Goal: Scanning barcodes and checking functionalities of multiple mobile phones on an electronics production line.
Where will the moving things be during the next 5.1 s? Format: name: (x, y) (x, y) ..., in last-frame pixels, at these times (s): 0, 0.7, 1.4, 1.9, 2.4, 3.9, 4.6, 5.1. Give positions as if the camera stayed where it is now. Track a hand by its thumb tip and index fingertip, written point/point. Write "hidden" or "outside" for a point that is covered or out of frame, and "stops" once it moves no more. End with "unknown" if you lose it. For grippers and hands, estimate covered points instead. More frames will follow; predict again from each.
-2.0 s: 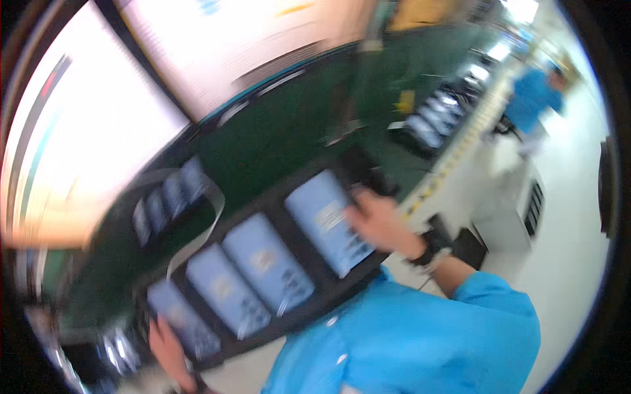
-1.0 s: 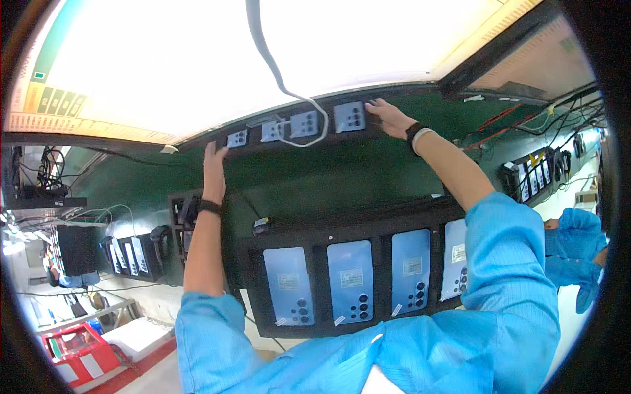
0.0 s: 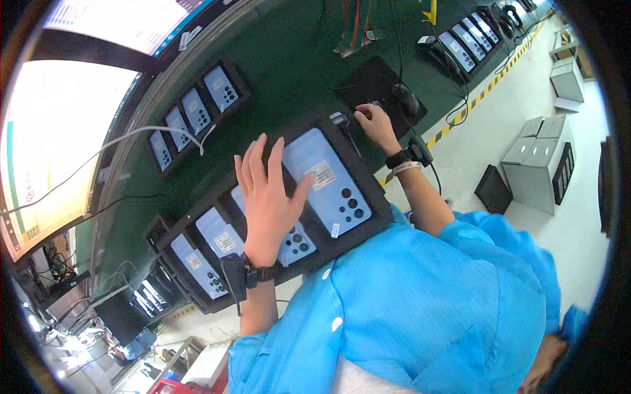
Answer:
black barcode scanner: (345, 128) (388, 126) (385, 148) (331, 118) (331, 118) hidden hidden hidden
light blue phone: (326, 182) (326, 182) (326, 182) (326, 182) (322, 181) (299, 168) stops
white USB cable: (118, 140) (118, 140) (118, 140) (118, 140) (118, 140) (114, 149) (154, 155) (164, 181)
left hand: (302, 175)/(282, 144) (317, 170)/(282, 123) (311, 167)/(277, 124) (320, 205)/(292, 184) (325, 172)/(292, 157) (206, 157)/(172, 152) (164, 242)/(163, 235) (198, 235)/(202, 235)
right hand: (355, 115)/(359, 108) (385, 138)/(385, 138) (384, 158)/(384, 161) (341, 116)/(337, 109) (315, 73)/(322, 82) (306, 124)/(289, 103) (210, 191)/(224, 198) (230, 225)/(226, 225)

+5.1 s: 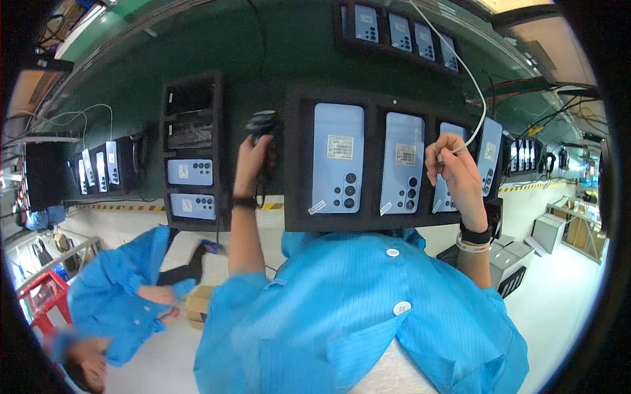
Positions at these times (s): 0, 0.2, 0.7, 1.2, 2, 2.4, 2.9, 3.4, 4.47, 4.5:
black barcode scanner: (260, 133) (246, 185) (294, 189) (230, 139) hidden hidden hidden hidden hidden hidden
light blue phone: (337, 159) (337, 159) (337, 159) (337, 159) (327, 180) (354, 185) (335, 193) (314, 143) hidden hidden
white USB cable: (471, 79) (487, 84) (489, 87) (488, 94) (410, 12) (506, 105) (465, 90) (451, 44) stops
left hand: (270, 135)/(268, 138) (260, 196)/(259, 200) (312, 200)/(307, 214) (245, 142)/(242, 149) (336, 135)/(333, 118) (365, 166)/(358, 117) (358, 182)/(327, 127) (309, 104)/(294, 97) (512, 235)/(507, 234) (513, 229)/(507, 228)
right hand: (444, 153)/(435, 150) (428, 153)/(416, 142) (388, 138)/(384, 129) (390, 155)/(385, 153) (331, 185)/(334, 186) (389, 132)/(385, 123) (349, 181)/(357, 160) (396, 183)/(400, 137) (526, 205)/(520, 200) (524, 202)/(518, 198)

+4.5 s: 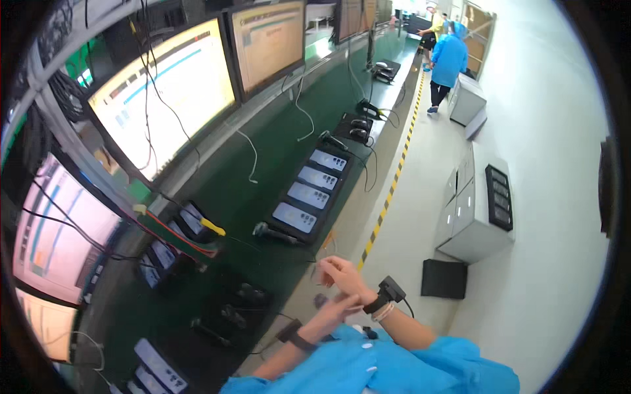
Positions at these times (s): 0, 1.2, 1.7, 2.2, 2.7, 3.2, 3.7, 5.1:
black foam tray of phones: (173, 244) (193, 223) (253, 162) (312, 182) stops
light blue phone: hidden hidden (281, 135) (330, 151) (329, 155) (329, 155) (329, 155) (340, 151)
light blue phone: (150, 272) (177, 238) (224, 180) (290, 216) stops
left hand: (355, 295)/(361, 290) (338, 291)/(340, 287) (316, 211)/(316, 211) (289, 240)/(281, 243) (320, 168)/(310, 164) (327, 159)/(305, 154) (329, 167)/(318, 165) (333, 143)/(330, 145)
right hand: (323, 262)/(318, 267) (222, 201)/(218, 198) (297, 130)/(293, 134) (345, 148)/(342, 151) (332, 148)/(334, 147) (344, 159)/(348, 161) (332, 145)/(334, 146) (327, 127)/(322, 128)

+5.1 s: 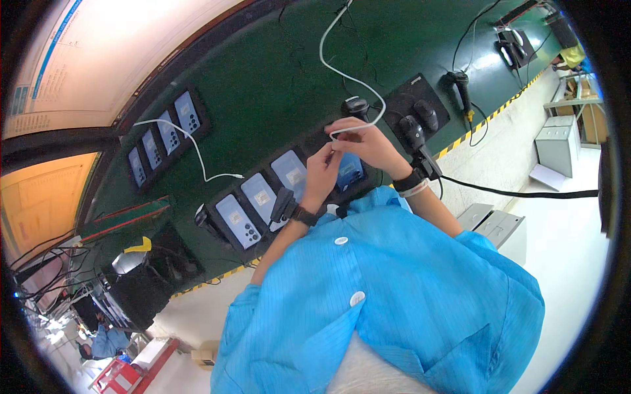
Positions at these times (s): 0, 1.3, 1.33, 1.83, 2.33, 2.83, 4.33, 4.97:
black foam tray of phones: (163, 139) (163, 139) (163, 139) (163, 139) (163, 139) (163, 139) (163, 139) (238, 96)
black barcode scanner: (207, 222) (207, 222) (207, 222) (209, 220) (224, 238) (225, 234) (208, 212) (208, 212)
light blue phone: (348, 169) (335, 157) (334, 156) stops
white USB cable: (345, 77) (335, 62) (332, 57) (324, 56) stops
white USB cable: (192, 143) (192, 143) (192, 143) (192, 147) (181, 177) (188, 159) (185, 166) (181, 154)
light blue phone: (187, 113) (187, 113) (187, 113) (187, 113) (187, 113) (187, 113) (187, 113) (277, 65)
light blue phone: (137, 166) (137, 166) (137, 166) (137, 166) (137, 166) (137, 166) (137, 166) (197, 125)
left hand: (344, 152)/(342, 147) (326, 137)/(317, 127) (322, 132)/(312, 122) (209, 223)/(202, 225) (238, 240)/(237, 238) (236, 236)/(237, 237) (244, 225)/(241, 219) (223, 222)/(214, 219)
right hand: (341, 136)/(335, 127) (334, 127)/(332, 114) (334, 122)/(333, 108) (243, 181)/(246, 174) (249, 208)/(244, 192) (244, 205)/(241, 191) (230, 220)/(229, 216) (268, 72)/(285, 68)

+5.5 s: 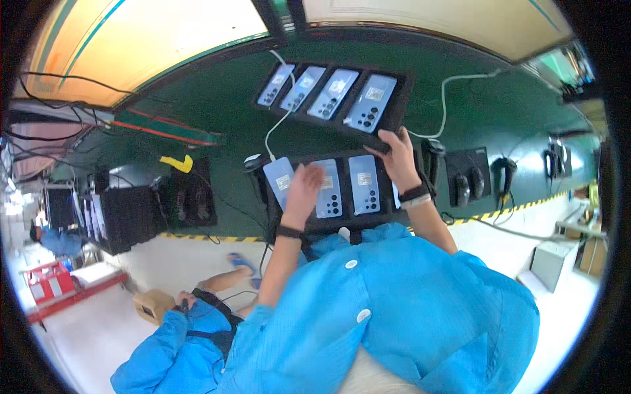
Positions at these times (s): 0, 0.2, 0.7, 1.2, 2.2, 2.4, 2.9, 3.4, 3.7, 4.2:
black foam tray of phones: (327, 97) (354, 125) (385, 226) (455, 288) (530, 199) (523, 178) (524, 172) stops
black barcode scanner: hidden hidden hidden (548, 158) (548, 158) (548, 158) (541, 156) (545, 173) (544, 169) (545, 145)
light blue phone: (371, 102) (392, 138) (422, 280) (480, 319) (550, 215) (545, 182) (542, 165) stops
light blue phone: (276, 85) (299, 103) (329, 162) (426, 266) (520, 185) (512, 174) stops
left hand: (306, 167)/(319, 170) (302, 137)/(320, 136) (288, 180)/(300, 159) (396, 255)/(399, 237) (497, 179)/(488, 171) (492, 175)/(483, 167) (535, 164)/(535, 151) (533, 163)/(530, 145) (532, 162)/(532, 145) (534, 166)/(533, 153)
right hand: (382, 134)/(385, 128) (398, 181)/(404, 164) (392, 310)/(410, 286) (460, 328)/(463, 318) (546, 232)/(545, 228) (545, 197)/(543, 193) (538, 158)/(538, 157) (543, 180)/(541, 182) (543, 176)/(541, 179) (542, 148)/(546, 138)

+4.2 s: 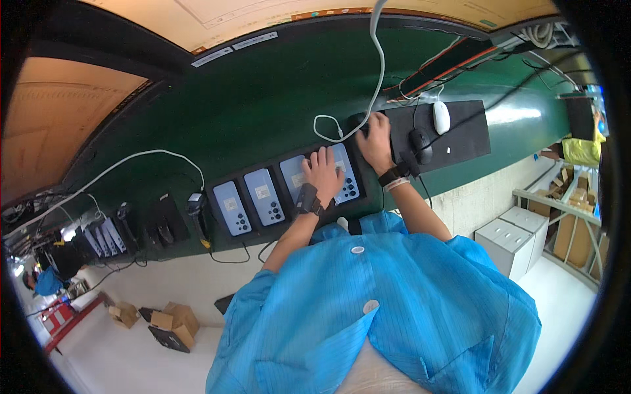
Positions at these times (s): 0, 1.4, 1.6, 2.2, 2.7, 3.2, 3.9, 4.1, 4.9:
black barcode scanner: (363, 126) (372, 135) stops
black barcode scanner with yellow end: (198, 213) (198, 213) (198, 213) (201, 211) (201, 204) (223, 231) (227, 211) (225, 208) (192, 191)
light blue phone: (343, 174) (347, 190) (346, 190) (349, 170) stops
white USB cable: (378, 89) (350, 114) (354, 111) (386, 75) stops
white USB cable: (133, 156) (133, 156) (133, 156) (133, 156) (161, 163) (181, 161) (125, 158) (122, 156) (146, 175)
left hand: (341, 170)/(330, 149) (345, 179)/(335, 165) (345, 175)/(333, 158) (212, 230)/(204, 228) (211, 209)/(205, 204) (233, 239)/(230, 232) (235, 216)/(230, 218) (232, 214)/(228, 214) (206, 199)/(195, 192)
right hand: (361, 132)/(370, 110) (344, 169)/(343, 166) (344, 169)/(343, 165) (250, 179)/(252, 166) (234, 166)/(241, 156) (249, 196)/(239, 170) (244, 183)/(238, 167) (245, 186)/(237, 165) (236, 204)/(239, 198)

